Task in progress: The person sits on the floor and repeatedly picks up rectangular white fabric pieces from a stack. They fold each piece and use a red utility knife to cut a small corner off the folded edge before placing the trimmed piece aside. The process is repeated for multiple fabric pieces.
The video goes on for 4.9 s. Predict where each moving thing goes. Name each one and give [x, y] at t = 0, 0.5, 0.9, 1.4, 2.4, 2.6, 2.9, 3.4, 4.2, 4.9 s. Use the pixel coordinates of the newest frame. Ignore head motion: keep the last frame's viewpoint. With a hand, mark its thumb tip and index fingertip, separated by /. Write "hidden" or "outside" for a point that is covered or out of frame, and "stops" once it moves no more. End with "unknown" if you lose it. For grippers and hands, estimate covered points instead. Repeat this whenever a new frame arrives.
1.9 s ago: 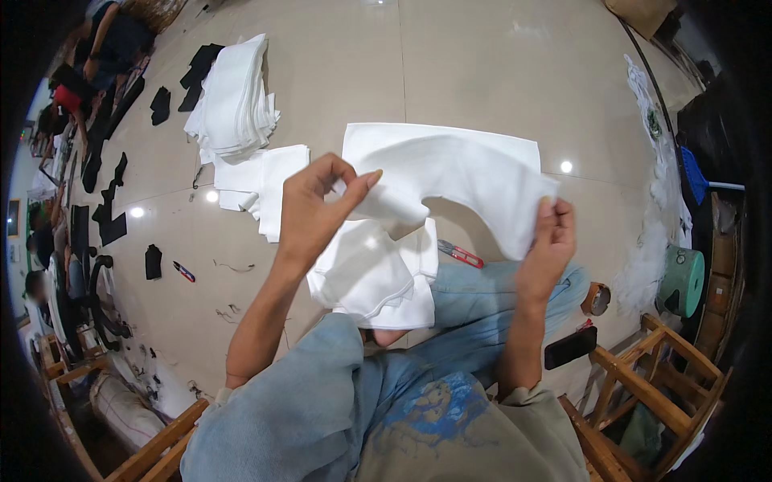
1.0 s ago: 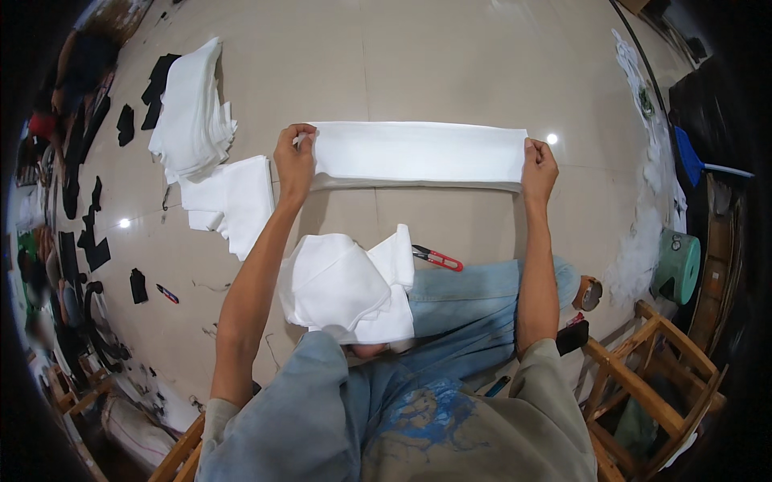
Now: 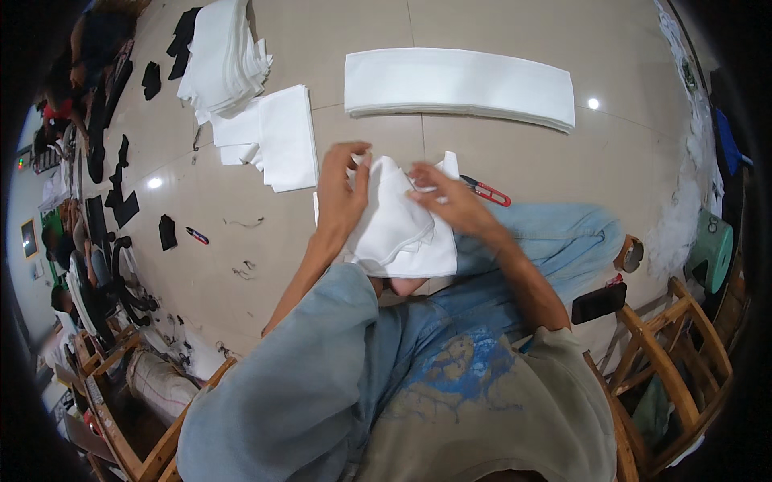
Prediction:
white fabric strip: [388, 214] [378, 214] [364, 211] [374, 228] [388, 186] [435, 74] [463, 69] [465, 80] [454, 76] [454, 76]
left hand: [370, 162]/[367, 149] [378, 223]/[365, 209] [329, 230]/[325, 219] [382, 206]/[387, 187] [307, 172]/[314, 161] [295, 71]/[301, 68] [346, 46]/[344, 50] [353, 62]/[345, 59] [344, 145]/[332, 126] [332, 176]/[313, 155]
right hand: [418, 187]/[416, 174] [401, 219]/[407, 181] [404, 204]/[412, 191] [392, 218]/[404, 210] [474, 149]/[472, 133] [592, 96]/[607, 80] [585, 84]/[576, 74] [571, 93]/[567, 82] [522, 106]/[518, 99] [421, 198]/[433, 179]

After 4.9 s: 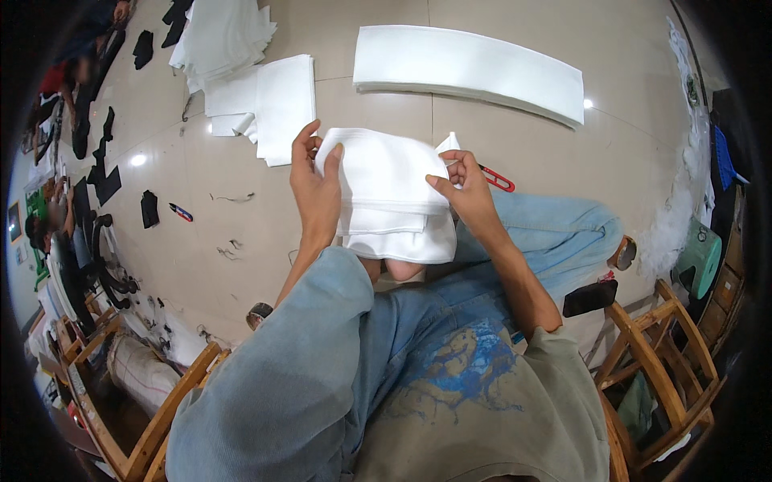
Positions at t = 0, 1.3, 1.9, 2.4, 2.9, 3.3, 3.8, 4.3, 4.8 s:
white fabric strip: [386, 177] [387, 202] [386, 201] [386, 203] stops
red thread snips: [495, 178] [495, 178] [495, 178] [485, 177] [442, 164] [422, 169] stops
left hand: [337, 149]/[319, 124] [416, 172]/[413, 170] [418, 167]/[413, 171] [409, 158]/[411, 159] [405, 155]/[406, 156] [405, 158]/[410, 163] stops
right hand: [429, 179]/[441, 161] [427, 163]/[418, 159] [428, 161]/[419, 158] [484, 175]/[490, 167] [446, 159]/[432, 172] [417, 173]/[417, 180] stops

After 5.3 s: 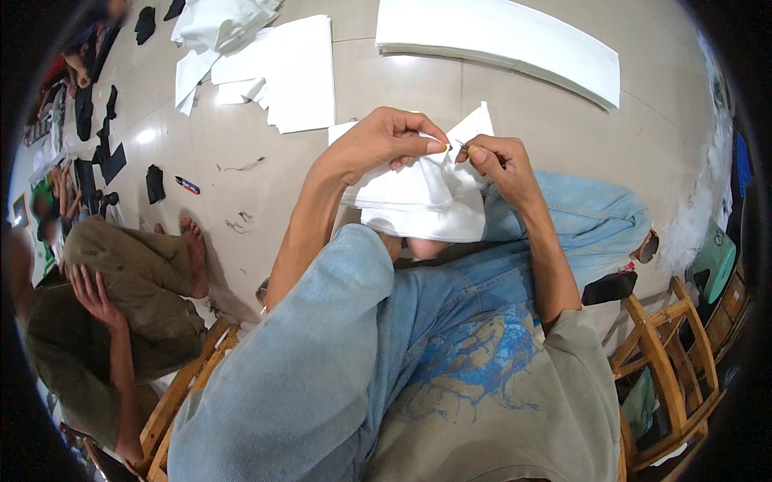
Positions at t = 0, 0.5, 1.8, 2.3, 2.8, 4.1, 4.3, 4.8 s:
red thread snips: [472, 149] [484, 142] [471, 155] [470, 155] [471, 155] [531, 124] stops
left hand: [441, 149]/[443, 148] [447, 152]/[446, 148] [441, 160]/[443, 155] [441, 160]/[443, 155] [443, 160]/[443, 155] [436, 128]/[432, 129] [439, 132]/[434, 130] [438, 134]/[433, 133]
right hand: [467, 150]/[463, 157] [464, 142]/[458, 144] [463, 155]/[469, 173] [461, 155]/[469, 173] [462, 153]/[470, 173] [455, 137]/[440, 140] [455, 135]/[445, 135] [466, 130]/[457, 132]

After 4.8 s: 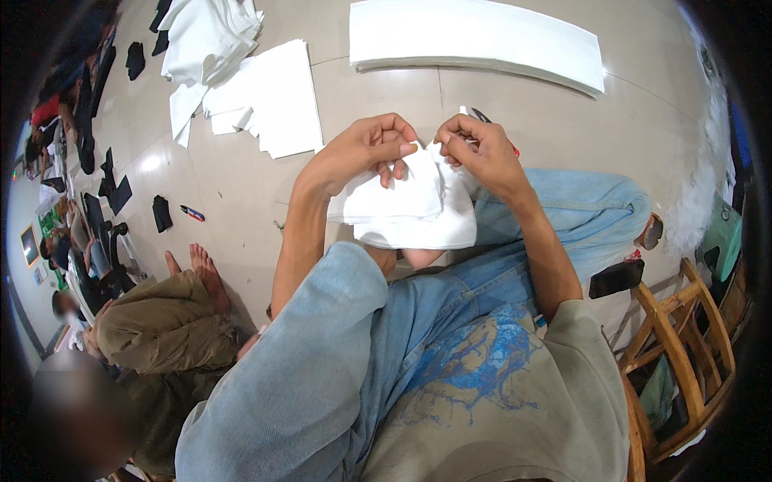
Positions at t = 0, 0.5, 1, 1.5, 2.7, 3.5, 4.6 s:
red thread snips: [490, 123] [490, 123] [490, 123] [492, 122] [481, 124] [452, 157] [452, 159]
right hand: [446, 138]/[438, 141] [546, 124]/[547, 115] [454, 132]/[456, 147] [488, 126]/[497, 119] [459, 128]/[455, 143] [435, 159]/[438, 158] [433, 157]/[438, 162]

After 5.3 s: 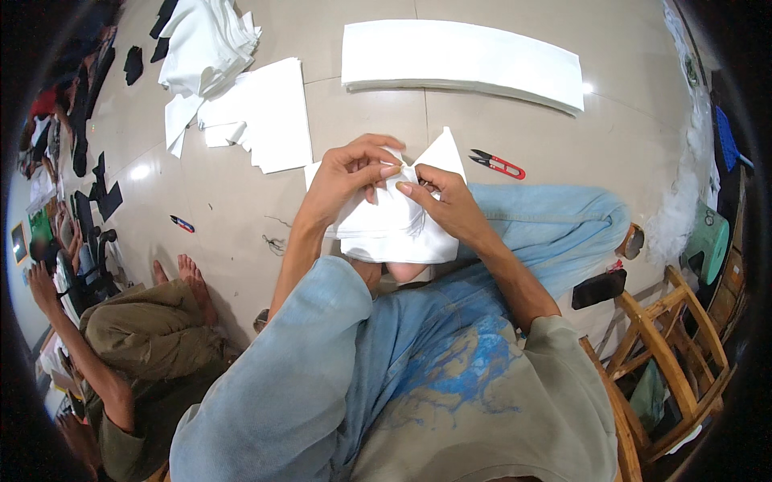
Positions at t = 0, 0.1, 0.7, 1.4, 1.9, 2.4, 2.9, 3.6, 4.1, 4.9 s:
white fabric strip: [386, 205] [383, 200] [457, 47] [474, 49] [474, 52] [473, 52] [465, 51] stops
white fabric strip: hidden hidden [372, 194] [372, 194] [372, 194] [372, 194] [372, 194] [395, 201] stops
left hand: [393, 170]/[396, 164] [381, 177]/[384, 168] [330, 29]/[309, 8] [356, 42]/[348, 20] [356, 50]/[356, 26] [361, 54]/[361, 28] [355, 97]/[343, 68] [393, 177]/[397, 154] [392, 177]/[396, 163] [383, 170]/[381, 157]
right hand: [403, 192]/[405, 184] [403, 194]/[405, 188] [603, 71]/[618, 66] [578, 76]/[576, 65] [580, 79]/[575, 68] [554, 68]/[560, 68] [606, 96]/[609, 92] [406, 181]/[418, 155] [406, 183]/[412, 154] [409, 178]/[416, 178]

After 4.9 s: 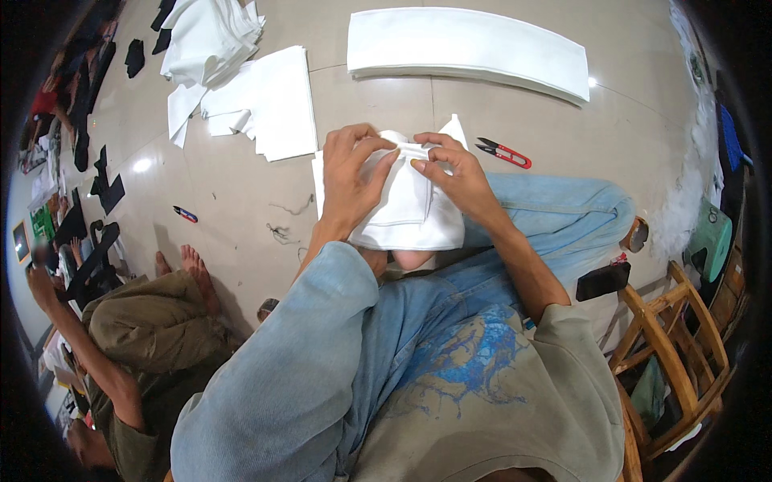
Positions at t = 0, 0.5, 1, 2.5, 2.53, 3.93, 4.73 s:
white fabric strip: [398, 189] [366, 197] [464, 27] [472, 41] stops
white fabric strip: hidden hidden [382, 179] [382, 179] [382, 179] [388, 193] [383, 191]
left hand: [389, 157]/[388, 144] [355, 202]/[341, 185] [300, 11]/[293, 9] [357, 53]/[346, 44] [363, 62]/[353, 52] [410, 158]/[406, 159] [400, 154]/[404, 154]
right hand: [416, 165]/[423, 166] [378, 168]/[371, 179] [623, 73]/[623, 66] [574, 76]/[574, 68] [565, 79]/[565, 71] [430, 150]/[420, 154] [487, 148]/[497, 142]

